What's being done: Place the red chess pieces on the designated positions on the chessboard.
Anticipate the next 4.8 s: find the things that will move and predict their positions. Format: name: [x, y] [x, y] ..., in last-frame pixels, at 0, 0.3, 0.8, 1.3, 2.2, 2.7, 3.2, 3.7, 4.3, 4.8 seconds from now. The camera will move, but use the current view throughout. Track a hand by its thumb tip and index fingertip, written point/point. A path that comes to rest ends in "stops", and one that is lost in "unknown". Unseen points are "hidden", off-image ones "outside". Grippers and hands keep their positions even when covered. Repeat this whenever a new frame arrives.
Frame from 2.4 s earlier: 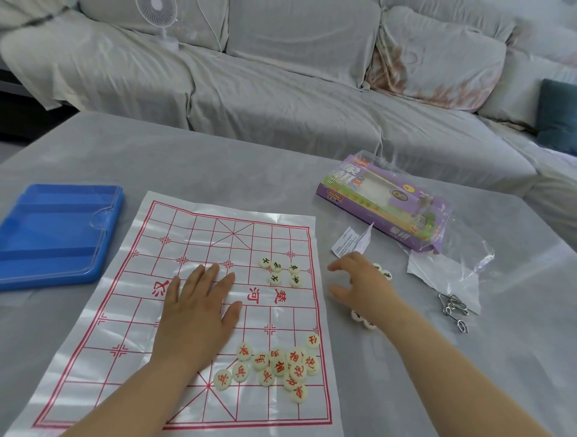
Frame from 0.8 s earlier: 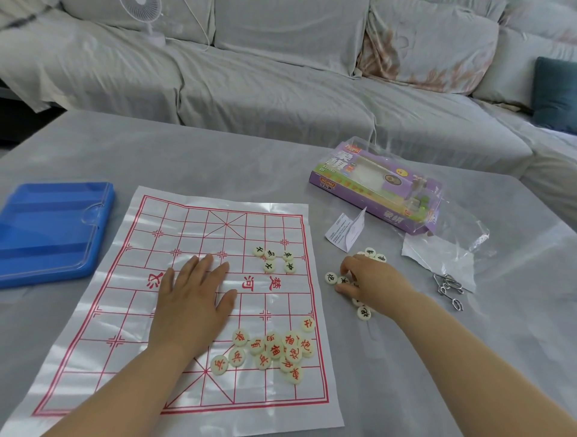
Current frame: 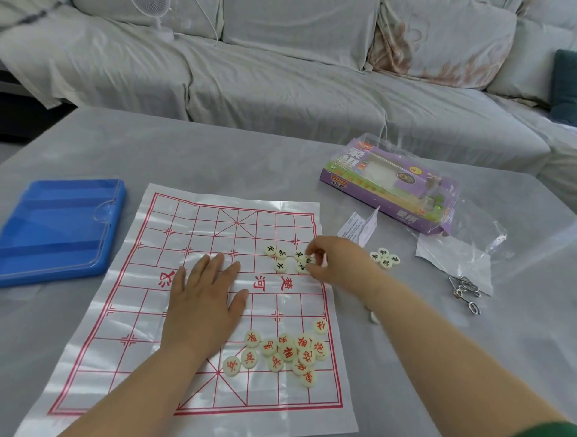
black-lettered round chess piece: [309, 259] [257, 262] [261, 265] stops
black-lettered round chess piece: [343, 278] [343, 278] [343, 278] [320, 259] [335, 277] [313, 271] stops
black-lettered round chess piece: hidden [350, 289] [350, 289] [350, 289] [350, 289] [350, 289] [378, 309] [304, 259] [276, 271] [276, 271]
black-lettered round chess piece: [375, 317] [375, 317] [375, 317] [375, 317] [375, 317] [375, 317] [375, 317] [375, 317] [375, 317] [397, 342]
right hand: [303, 261]/[301, 250] [251, 257]/[248, 245] [339, 284]/[329, 264] [313, 259]/[306, 251] [334, 277]/[328, 267] [353, 310]/[349, 277] [370, 305]/[359, 292] [296, 261]/[287, 249] [315, 271]/[310, 252] [379, 326]/[368, 316]

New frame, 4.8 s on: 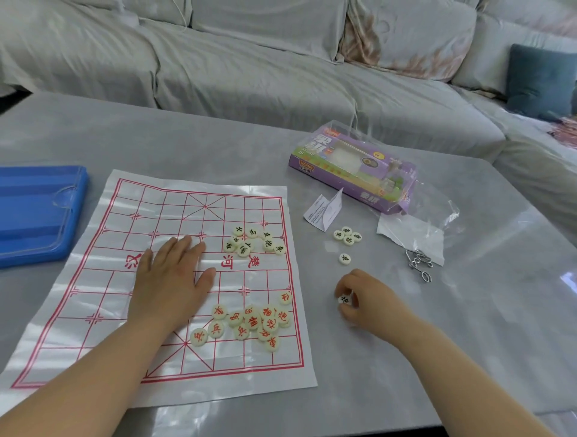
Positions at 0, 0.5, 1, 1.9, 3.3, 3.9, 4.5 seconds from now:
black-lettered round chess piece: [345, 259] [346, 252] [279, 235] hidden hidden hidden hidden
black-lettered round chess piece: [357, 237] [357, 237] [357, 237] [357, 237] [349, 243] [293, 231] hidden
right hand: [340, 296]/[331, 288] [344, 253]/[338, 246] [277, 234]/[266, 221] [272, 225]/[269, 214] [337, 245]/[337, 236] [290, 229]/[288, 222] [342, 238]/[339, 224]

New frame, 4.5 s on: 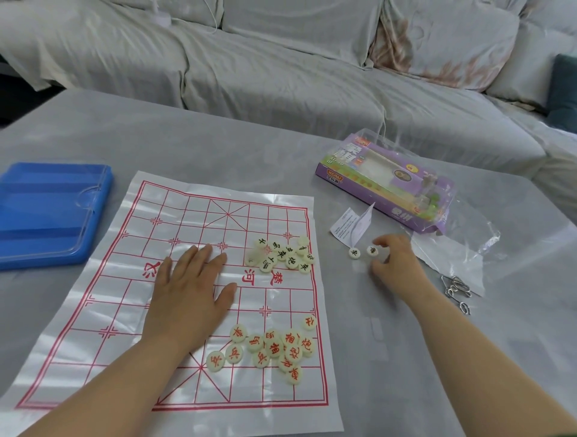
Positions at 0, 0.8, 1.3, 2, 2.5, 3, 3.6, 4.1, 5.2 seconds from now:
black-lettered round chess piece: [372, 250] [316, 238] hidden hidden hidden hidden hidden hidden hidden
left hand: [231, 285]/[225, 241] [234, 285]/[225, 242] [233, 286]/[226, 241] [236, 279]/[226, 241] [229, 279]/[227, 240] [218, 266]/[225, 236] [213, 264]/[213, 259] [204, 282]/[211, 283] [212, 355]/[221, 321]
right hand: [373, 259]/[368, 243] [309, 236]/[304, 230] [337, 237]/[327, 229] [353, 252]/[346, 245] [307, 241]/[302, 228] [309, 260]/[306, 249] [267, 283]/[263, 262] [310, 323]/[306, 298] [327, 314]/[319, 286]

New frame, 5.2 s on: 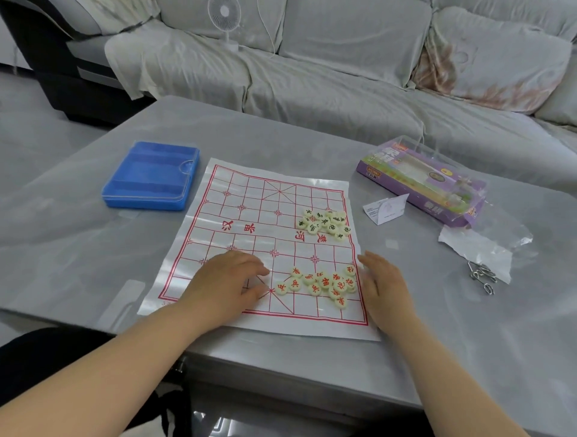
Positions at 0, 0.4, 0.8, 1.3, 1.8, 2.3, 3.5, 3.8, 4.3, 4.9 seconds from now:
red soldier chess piece: [281, 287] [279, 285] [247, 243] [210, 228] [203, 227] [205, 227] [192, 239] stops
red soldier chess piece: [294, 284] [294, 284] [294, 284] [294, 284] [292, 283] [244, 246] [230, 247] stops
left hand: [274, 274]/[279, 257] [296, 285]/[297, 266] [253, 238]/[264, 211] [210, 225]/[221, 197] [199, 232]/[205, 202] [207, 222]/[210, 202] [198, 237]/[206, 222] [203, 232]/[208, 204] [294, 267]/[304, 254] [304, 271]/[306, 259]
right hand: [361, 266]/[355, 248] [351, 281]/[349, 270] [332, 265]/[330, 261] [311, 270]/[308, 264] [289, 287]/[299, 285] [237, 245]/[245, 238] [222, 241]/[229, 231] [225, 241]/[235, 222] [352, 285]/[351, 276] [323, 289]/[322, 274]

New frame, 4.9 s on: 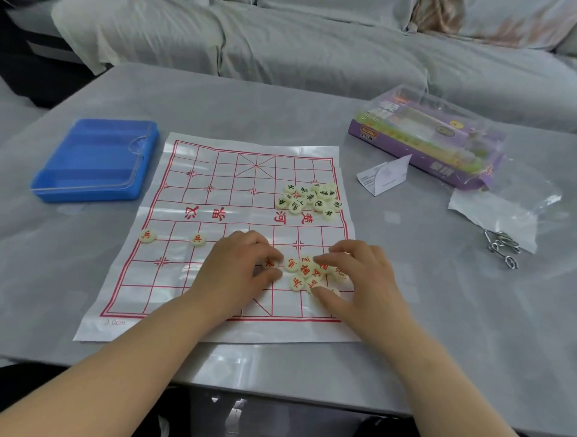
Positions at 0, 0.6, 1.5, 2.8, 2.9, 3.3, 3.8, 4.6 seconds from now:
red soldier chess piece: [270, 263] [233, 269] [250, 240] stops
red cannon chess piece: hidden hidden hidden [353, 279] [352, 278] [290, 267] [178, 261] hidden
red-lettered round chess piece: hidden hidden hidden [271, 279] [271, 279] [210, 286] stops
left hand: [286, 261]/[289, 246] [247, 264]/[253, 233] [233, 274]/[244, 255] [291, 267]/[298, 238] [289, 266]/[297, 235] [186, 261]/[188, 218] [173, 293]/[164, 221] [196, 271]/[206, 237]
right hand: [307, 283]/[308, 263] [290, 291]/[293, 283] [300, 243]/[299, 225] [345, 278]/[343, 263] [344, 276]/[341, 261] [282, 265]/[279, 244] [166, 255]/[169, 238] [281, 252]/[275, 238]

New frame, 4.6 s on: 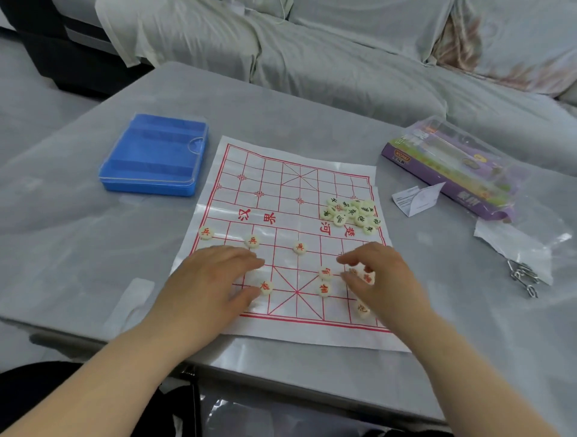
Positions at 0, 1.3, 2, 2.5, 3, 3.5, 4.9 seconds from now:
red elephant chess piece: [325, 289] [324, 291] [317, 305] hidden hidden hidden [316, 305]
red advisor chess piece: hidden [383, 292] [385, 304] stops
red-lettered round chess piece: hidden [367, 279] [367, 279] [367, 277] [387, 276] [389, 291] hidden
left hand: [266, 273]/[274, 241] [330, 297]/[326, 284] [330, 313]/[322, 291] [331, 298]/[319, 283] [359, 279]/[347, 252] [372, 280]/[380, 262] [317, 265]/[321, 257]
right hand: [338, 263]/[329, 249] [379, 290]/[375, 283] [377, 303]/[389, 293] [364, 275]/[362, 253] [382, 273]/[381, 259] [386, 284]/[378, 263] [355, 271]/[354, 259]

